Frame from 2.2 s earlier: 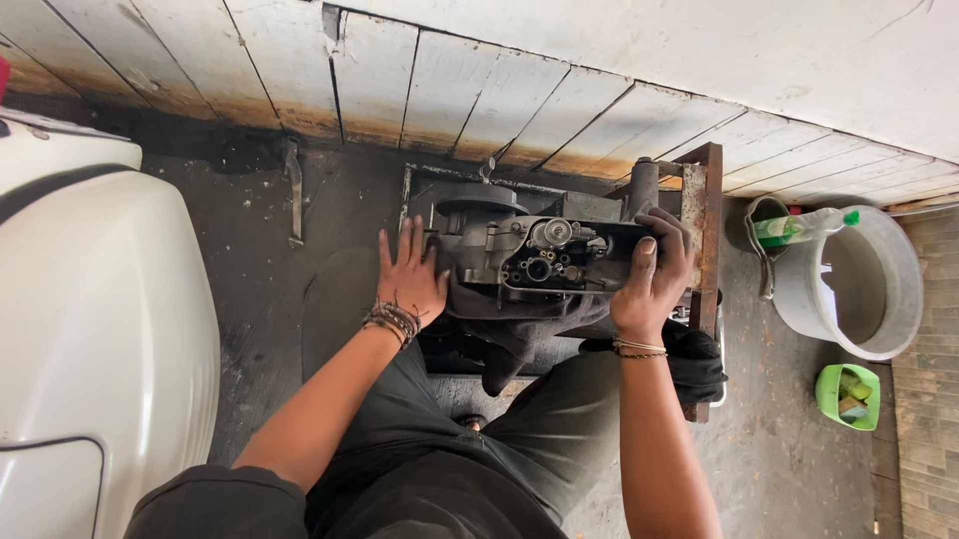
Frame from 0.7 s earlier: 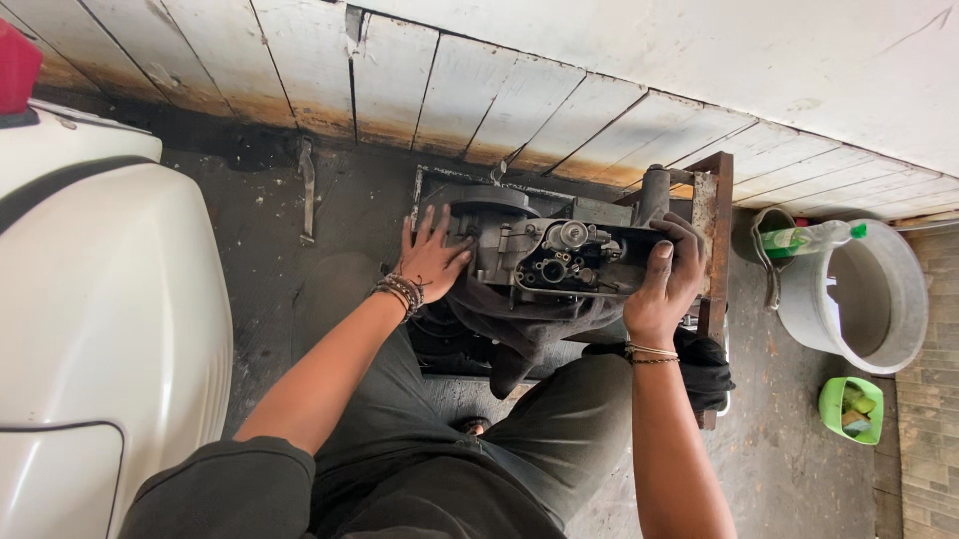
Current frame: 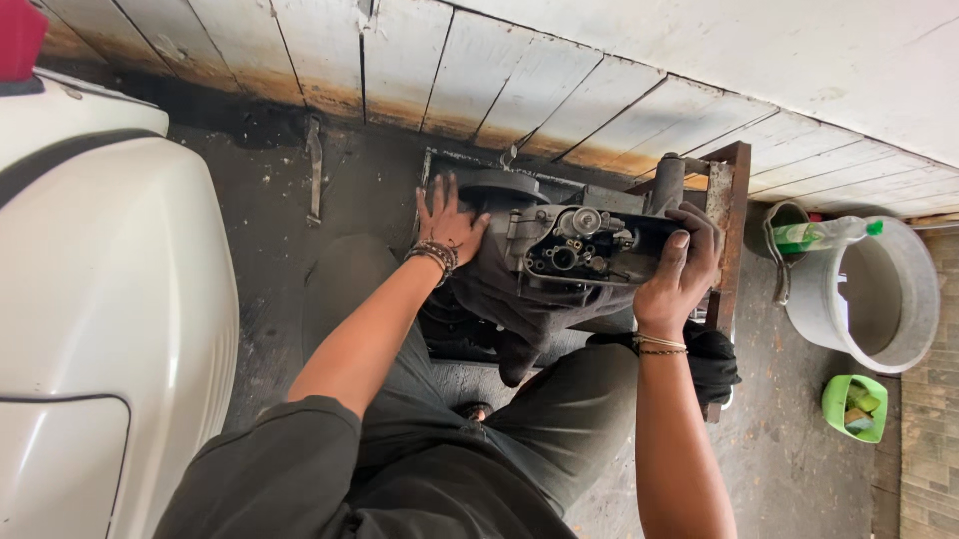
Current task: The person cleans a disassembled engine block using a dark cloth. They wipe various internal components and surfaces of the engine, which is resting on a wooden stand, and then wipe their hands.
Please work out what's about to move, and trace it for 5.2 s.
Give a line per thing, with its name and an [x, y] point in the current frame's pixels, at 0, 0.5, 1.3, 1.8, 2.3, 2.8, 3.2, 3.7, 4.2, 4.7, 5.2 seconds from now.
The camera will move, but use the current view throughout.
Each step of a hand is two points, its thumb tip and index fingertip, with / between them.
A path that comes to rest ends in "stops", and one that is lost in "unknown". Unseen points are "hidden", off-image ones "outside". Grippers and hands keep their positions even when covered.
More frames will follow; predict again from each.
left hand: [490, 216]/[472, 218] [486, 221]/[468, 221] [428, 213]/[417, 199] [442, 248]/[438, 214] [458, 252]/[453, 226] [474, 226]/[446, 195] [479, 222]/[454, 183] [497, 247]/[480, 214] [465, 270]/[459, 252] [460, 270]/[467, 252] [482, 278]/[495, 252]

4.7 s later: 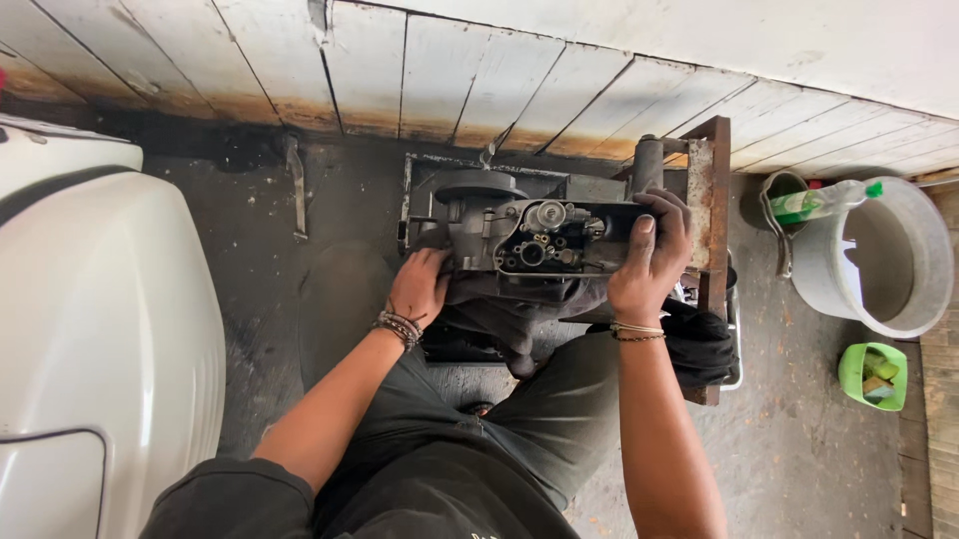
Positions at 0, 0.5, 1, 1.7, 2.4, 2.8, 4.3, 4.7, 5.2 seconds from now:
dark grey cleaning cloth: [501, 308] [499, 304] [515, 304] [510, 320] [520, 332] [527, 320] [513, 338] [543, 351] [560, 342]
left hand: [445, 272]/[450, 254] [465, 279]/[474, 252] [469, 274]/[481, 262] [493, 290]/[495, 265] [488, 318]/[484, 309] [499, 274]/[489, 266] [480, 307]/[480, 305] [527, 329]/[531, 319] [518, 288]/[517, 283]
right hand: [654, 220]/[636, 202] [654, 221]/[637, 202] [649, 221]/[632, 202] [656, 220]/[640, 203] [662, 221]/[647, 206] [677, 224]/[656, 213] [673, 221]/[652, 206] [615, 323]/[624, 291] [639, 356]/[631, 361]

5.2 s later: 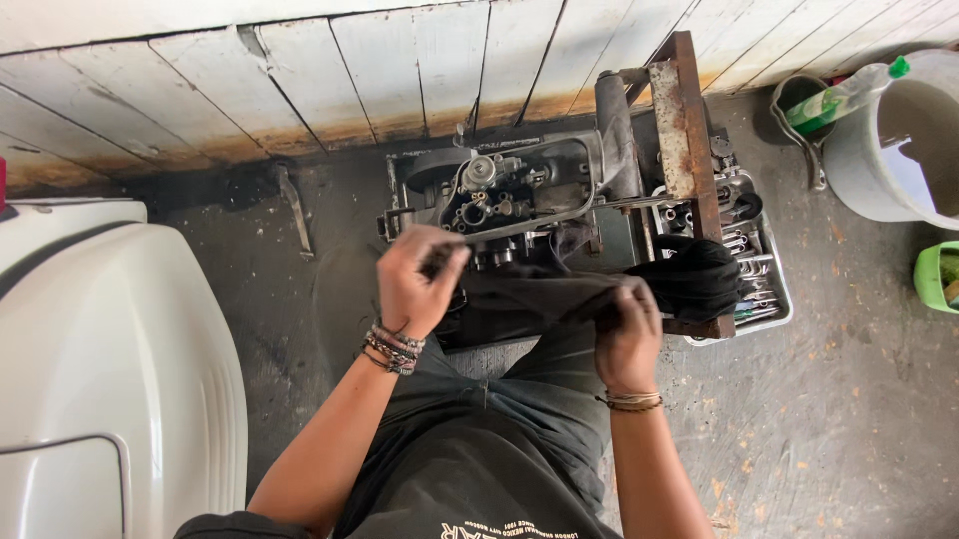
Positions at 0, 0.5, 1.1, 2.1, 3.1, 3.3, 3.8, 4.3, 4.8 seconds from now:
dark grey cleaning cloth: [542, 296] [508, 291] [505, 290] [505, 290] [509, 289] [517, 291] [514, 290] [511, 290] [525, 290]
left hand: [463, 246]/[464, 242] [460, 223]/[451, 232] [459, 226]/[449, 236] [460, 225]/[446, 239] [459, 225]/[447, 240] [460, 226]/[446, 238] [465, 231]/[452, 240] stops
right hand: [625, 293]/[617, 301] [536, 246]/[539, 242] [545, 242]/[541, 247] [526, 243]/[529, 245] [536, 242]/[532, 242] [550, 246]/[542, 244] [530, 236]/[527, 236] [528, 233]/[527, 236] [561, 255]/[554, 256]

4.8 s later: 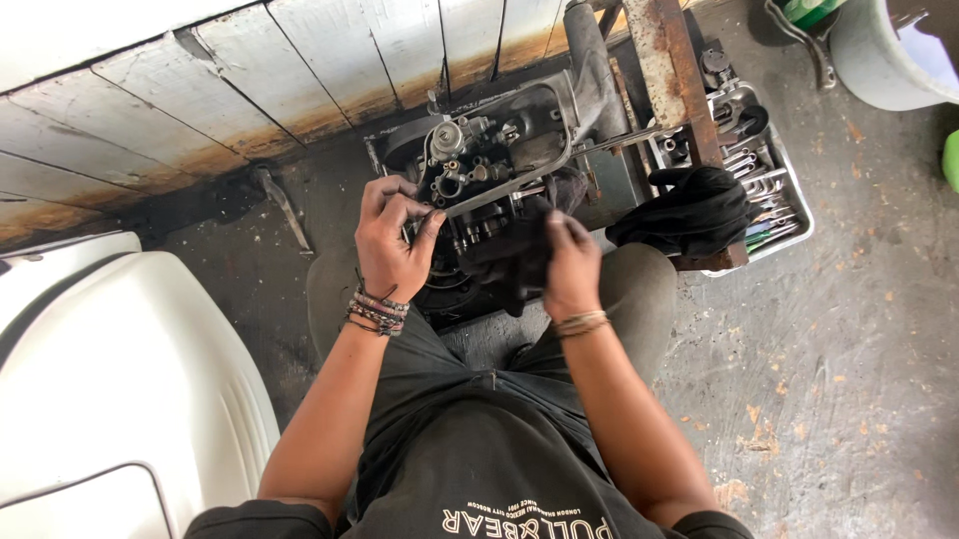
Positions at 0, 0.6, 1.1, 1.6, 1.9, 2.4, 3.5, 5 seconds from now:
dark grey cleaning cloth: [517, 255] [574, 315] [529, 229] [519, 231] [512, 245] [528, 259] [512, 275] [489, 279]
right hand: [548, 212]/[542, 214] [644, 280]/[640, 276] [503, 243]/[510, 229] [512, 219]/[513, 214] [509, 220]/[509, 218] [547, 246]/[540, 237] [534, 217]/[535, 217] [495, 270]/[500, 263]

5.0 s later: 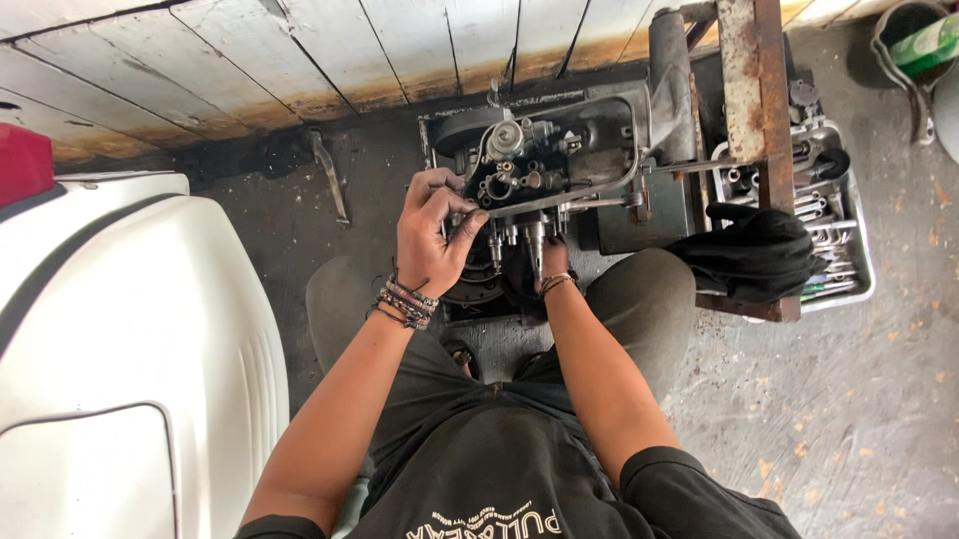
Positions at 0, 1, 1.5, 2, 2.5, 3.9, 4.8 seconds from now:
dark grey cleaning cloth: [521, 279] [521, 288] [525, 286] [530, 283] [527, 280] [529, 296] [501, 270]
left hand: [482, 202]/[467, 214] [492, 207]/[477, 220] [488, 204]/[471, 219] [487, 206]/[473, 218] [478, 208]/[464, 203] [519, 242]/[508, 239] [495, 218]/[486, 219]
right hand: [529, 272]/[535, 265] [533, 241]/[518, 234] [532, 246]/[528, 252] [549, 242]/[537, 240] [536, 271]/[532, 267] [550, 266]/[550, 258] [548, 264]/[545, 255]

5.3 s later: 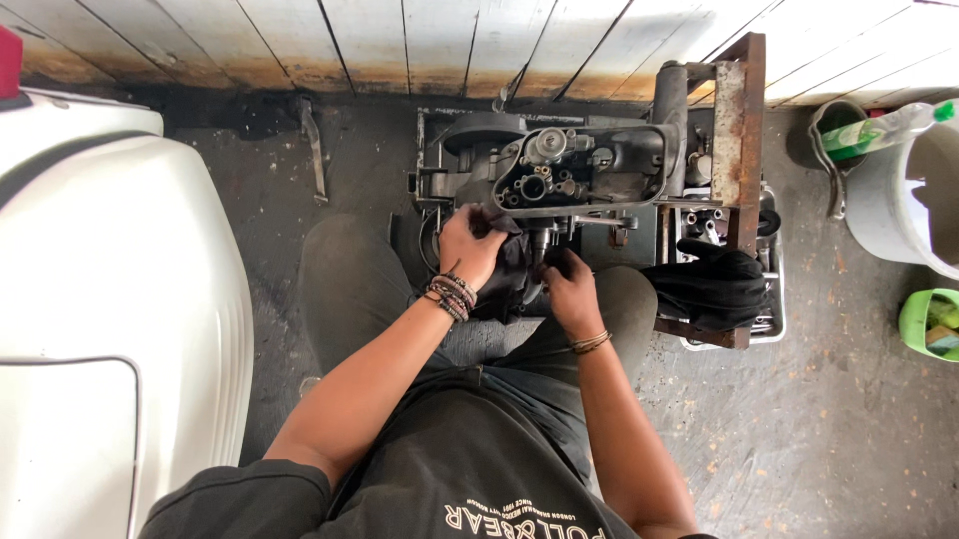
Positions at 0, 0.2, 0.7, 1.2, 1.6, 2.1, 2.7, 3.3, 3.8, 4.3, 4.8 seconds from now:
dark grey cleaning cloth: [503, 269] [497, 275] [438, 262] [455, 271] [459, 270] [464, 274] [456, 265] [470, 262] [465, 263] [472, 256] [474, 257]
left hand: [502, 218]/[492, 219] [488, 243]/[476, 242] [395, 240]/[387, 234] [433, 241]/[427, 239] [434, 244]/[431, 240] [444, 217]/[441, 223] [462, 255]/[459, 254] [476, 257]/[476, 269] [464, 255]/[465, 257] [491, 249]/[476, 247] [489, 251]/[481, 250]

